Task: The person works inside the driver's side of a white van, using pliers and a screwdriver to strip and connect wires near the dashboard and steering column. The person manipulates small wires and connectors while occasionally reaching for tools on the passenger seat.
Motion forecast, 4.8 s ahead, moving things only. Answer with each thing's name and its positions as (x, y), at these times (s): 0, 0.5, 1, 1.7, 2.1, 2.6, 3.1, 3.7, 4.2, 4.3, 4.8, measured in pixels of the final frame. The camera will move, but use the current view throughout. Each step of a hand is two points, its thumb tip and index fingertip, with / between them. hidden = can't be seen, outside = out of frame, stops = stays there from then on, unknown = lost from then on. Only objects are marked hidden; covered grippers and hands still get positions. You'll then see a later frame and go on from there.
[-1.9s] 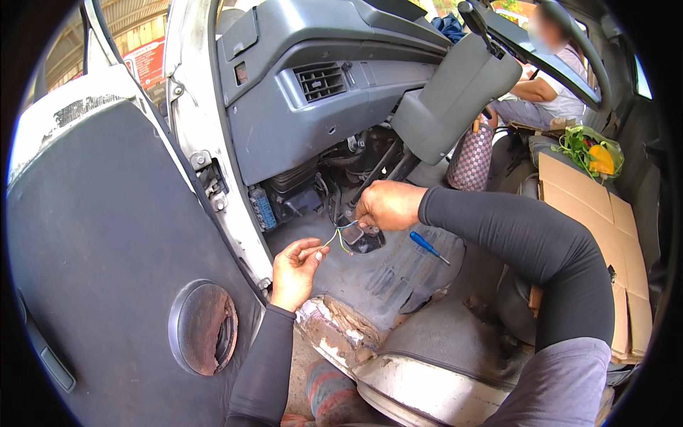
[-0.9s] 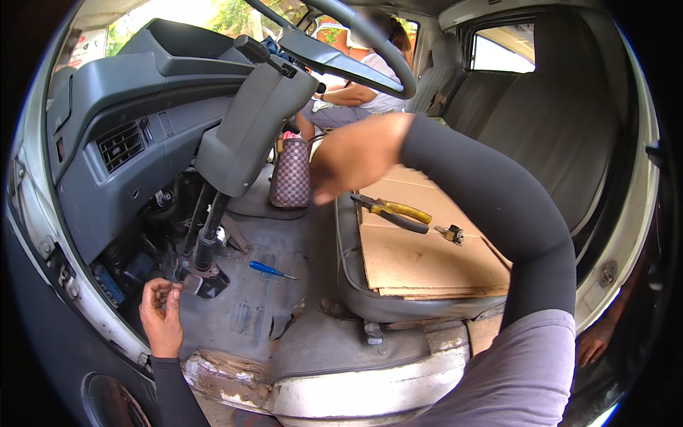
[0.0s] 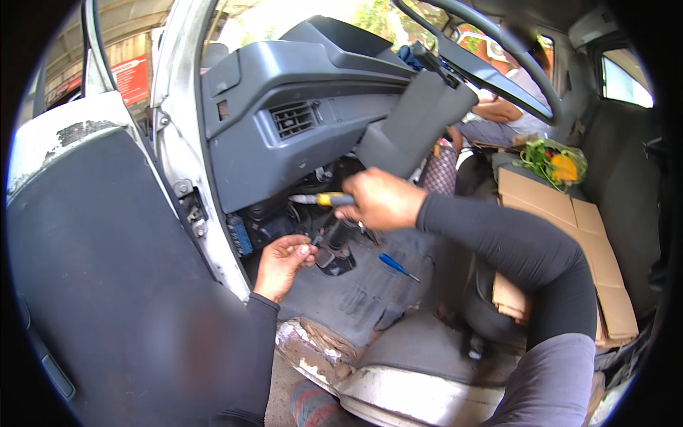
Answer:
yellow and black pliers: (332, 199) (344, 230) (343, 230) (341, 219) (345, 215) (348, 203) (339, 227) (346, 193) (353, 220) (356, 224) (368, 268)
left hand: (307, 246)/(309, 240) (318, 240)/(316, 236) (320, 242)/(317, 236) (315, 245)/(314, 239) (307, 241)/(308, 233) (310, 243)/(310, 235) (316, 239)/(315, 231) (314, 242)/(314, 242) (303, 252)/(303, 250) (298, 253)/(298, 250) (302, 259)/(303, 254)
right hand: (342, 215)/(358, 203) (359, 245)/(368, 235) (355, 244)/(366, 233) (347, 235)/(364, 231) (362, 232)/(369, 225) (358, 219)/(368, 211) (351, 243)/(360, 230) (350, 210)/(368, 209) (360, 237)/(373, 232) (362, 238)/(375, 232) (378, 279)/(384, 269)

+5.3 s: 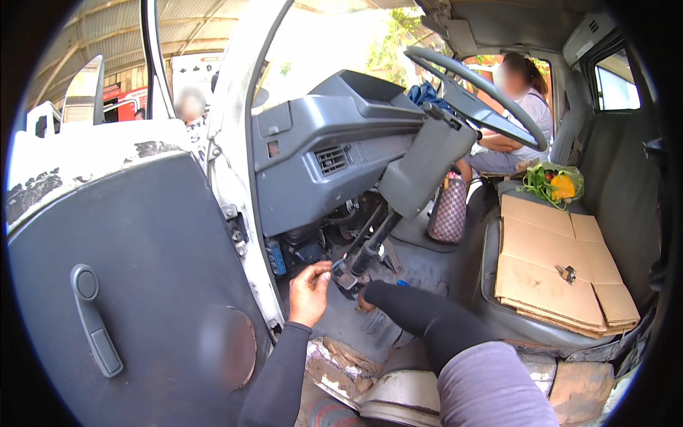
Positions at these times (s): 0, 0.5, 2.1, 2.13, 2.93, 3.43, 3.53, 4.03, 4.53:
yellow and black pliers: hidden hidden (385, 324) (368, 327) (344, 233) (367, 221) (377, 233) (388, 272) (393, 262)
thin green and yellow wires: (334, 265) (315, 267) (347, 280) (332, 281) (330, 284) (331, 274) (333, 271) (345, 257) (345, 257)
roll of black electrical tape: hidden hidden (236, 133) (236, 133) (236, 133) (236, 133) (236, 133) (245, 134) (357, 333)
left hand: (327, 275)/(329, 270) (313, 276)/(314, 273) (341, 280)/(345, 275) (328, 282)/(331, 278) (329, 284)/(329, 281) (337, 290)/(325, 272) (315, 265)/(293, 241) (211, 131)/(223, 124) (361, 337)/(351, 327)
right hand: (358, 304)/(363, 297) (314, 220)/(308, 226) (399, 334)/(398, 327) (388, 337)/(387, 330) (378, 232)/(378, 218) (376, 238)/(392, 227) (390, 245)/(403, 235) (399, 280)/(410, 270) (407, 271)/(417, 262)

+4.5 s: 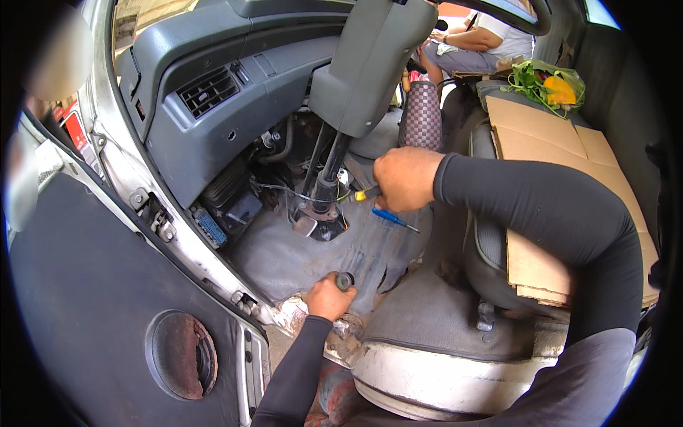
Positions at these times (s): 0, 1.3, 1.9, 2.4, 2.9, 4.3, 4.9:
yellow and black pliers: (364, 194) (356, 199) (339, 199) (338, 201) (338, 201) (336, 208) (345, 213)
thin green and yellow wires: (309, 196) (305, 215) (311, 214) (308, 213) (307, 212) (303, 223) (299, 225)
roll of black electrical tape: (344, 281) (356, 271) stops
left hand: (349, 285)/(336, 273) (300, 219)/(304, 208) (316, 217)/(312, 212) (311, 218)/(312, 212) (310, 218)/(312, 211) (303, 223)/(290, 226) (302, 235)/(287, 223)
right hand: (384, 205)/(396, 190) (363, 217)/(397, 204) (352, 216)/(373, 204) (347, 218)/(375, 210) (347, 221)/(376, 211) (355, 225)/(367, 212) (359, 227)/(377, 215)

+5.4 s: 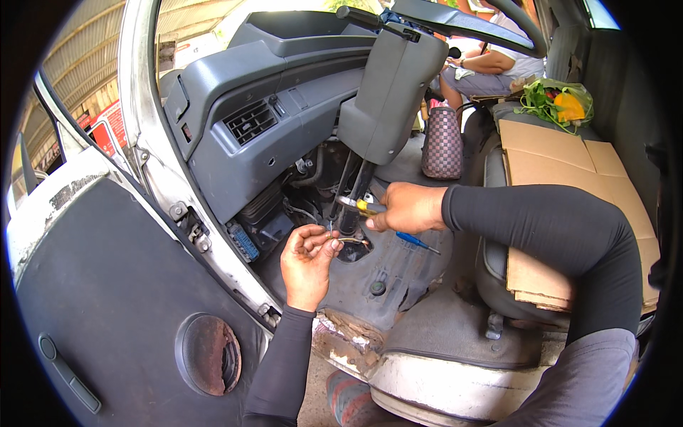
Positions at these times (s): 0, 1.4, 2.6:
yellow and black pliers: (365, 206) (347, 193) (355, 219)
thin green and yellow wires: (335, 237) (343, 223) (316, 227)
left hand: (334, 240)/(326, 229) (343, 228)/(343, 223) (322, 228)/(322, 226)
right hand: (369, 229)/(389, 226) (356, 220)/(360, 216) (372, 233)/(384, 225)

